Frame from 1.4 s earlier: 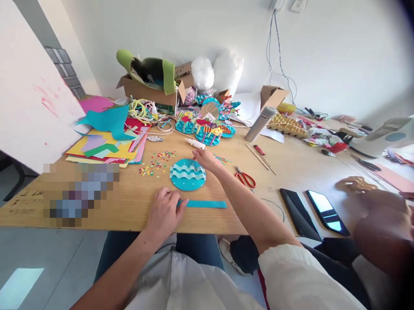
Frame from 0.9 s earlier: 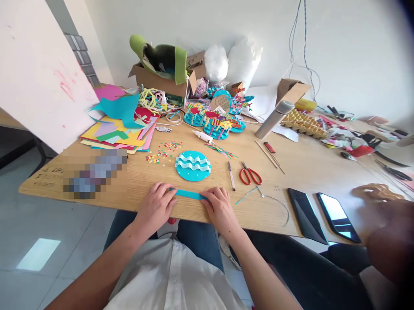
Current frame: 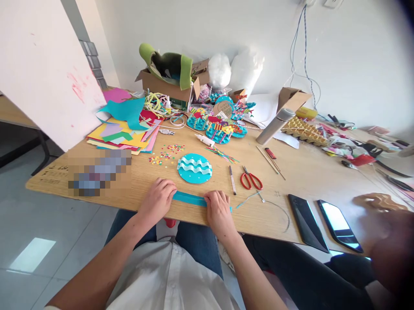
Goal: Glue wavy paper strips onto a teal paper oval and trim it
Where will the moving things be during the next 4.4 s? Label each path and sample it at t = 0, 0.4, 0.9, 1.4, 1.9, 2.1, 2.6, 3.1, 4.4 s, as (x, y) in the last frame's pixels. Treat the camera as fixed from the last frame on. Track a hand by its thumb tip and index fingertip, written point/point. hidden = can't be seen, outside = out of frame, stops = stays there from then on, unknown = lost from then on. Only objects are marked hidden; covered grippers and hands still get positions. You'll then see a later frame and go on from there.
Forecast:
teal paper strip: (190, 197) (195, 184) (198, 189) (199, 190) (200, 172) (194, 169) (188, 170) (187, 171) (187, 173)
left hand: (175, 189)/(178, 193) (178, 177)/(176, 182) (180, 176)/(175, 182) (195, 182)/(189, 189) (173, 172)/(172, 175) (170, 168)/(176, 162) (167, 171)/(179, 170) (169, 173)/(180, 172) (174, 178)/(181, 176)
right hand: (208, 198)/(204, 202) (212, 186)/(207, 188) (217, 188)/(220, 197) (204, 186)/(204, 193) (207, 169)/(205, 174) (198, 167)/(198, 173) (192, 165)/(191, 169) (192, 167)/(192, 172) (191, 168)/(190, 173)

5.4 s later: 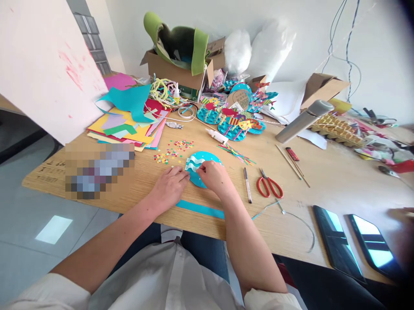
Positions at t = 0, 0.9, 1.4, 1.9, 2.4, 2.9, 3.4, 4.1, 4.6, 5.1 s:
left hand: (184, 182)/(192, 178) (184, 182)/(190, 179) (185, 183)/(189, 180) (184, 181)/(190, 182) (191, 176)/(193, 174) (195, 177)/(203, 165) (196, 175)/(203, 165) (182, 181)/(191, 181) (183, 184)/(191, 182) (185, 184)/(191, 184)
right hand: (200, 169)/(199, 173) (202, 168)/(203, 174) (207, 176)/(203, 174) (207, 175)/(203, 174) (206, 175)/(201, 172) (208, 175)/(201, 172) (204, 173)/(206, 178) (204, 174)/(206, 178) stops

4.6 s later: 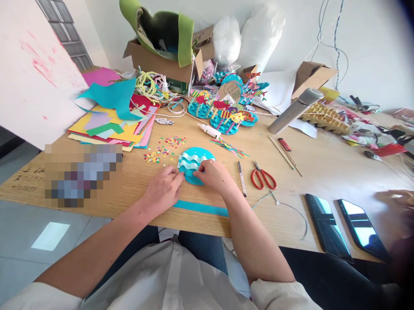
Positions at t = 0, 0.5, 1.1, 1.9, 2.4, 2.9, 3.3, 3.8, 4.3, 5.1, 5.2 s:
left hand: (176, 182)/(184, 180) (177, 182)/(184, 182) (177, 183)/(183, 183) (178, 185)/(184, 184) (185, 190)/(194, 179) (188, 190)/(193, 179) (187, 191)/(193, 179) (188, 190)/(193, 176) stops

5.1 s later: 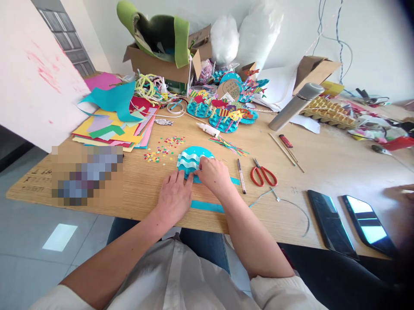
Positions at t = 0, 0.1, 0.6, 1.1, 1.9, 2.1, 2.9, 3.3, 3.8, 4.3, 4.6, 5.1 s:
teal paper strip: (192, 172) (192, 172) (194, 171) (194, 171) (195, 171) (195, 172) (195, 173) (195, 172) (198, 173) stops
left hand: (188, 189)/(192, 174) (187, 189)/(192, 174) (186, 187)/(192, 173) (186, 187)/(192, 174) (186, 187)/(192, 173) (187, 187)/(192, 173) (187, 187)/(193, 172) (187, 185)/(190, 167) (189, 186)/(200, 166) (191, 184)/(198, 176) (195, 177)/(197, 174) (195, 175)/(194, 178)
right hand: (197, 171)/(200, 168) (197, 170)/(201, 168) (200, 170)/(202, 168) (202, 168)/(203, 169) (206, 172)/(204, 171) stops

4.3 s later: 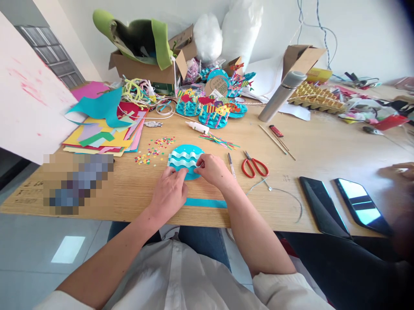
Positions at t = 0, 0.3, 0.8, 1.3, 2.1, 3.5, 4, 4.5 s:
left hand: (181, 182)/(188, 173) (185, 175)/(187, 171) (184, 172)/(184, 176) (186, 184)/(194, 174) (190, 186)/(194, 171) (197, 185)/(195, 171) stops

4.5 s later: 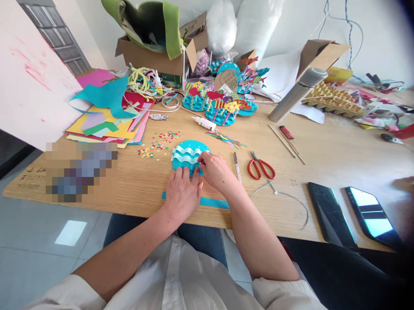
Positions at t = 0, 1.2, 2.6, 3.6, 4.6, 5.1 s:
right hand: (203, 165)/(198, 162) (204, 165)/(198, 163) (212, 166)/(207, 162) stops

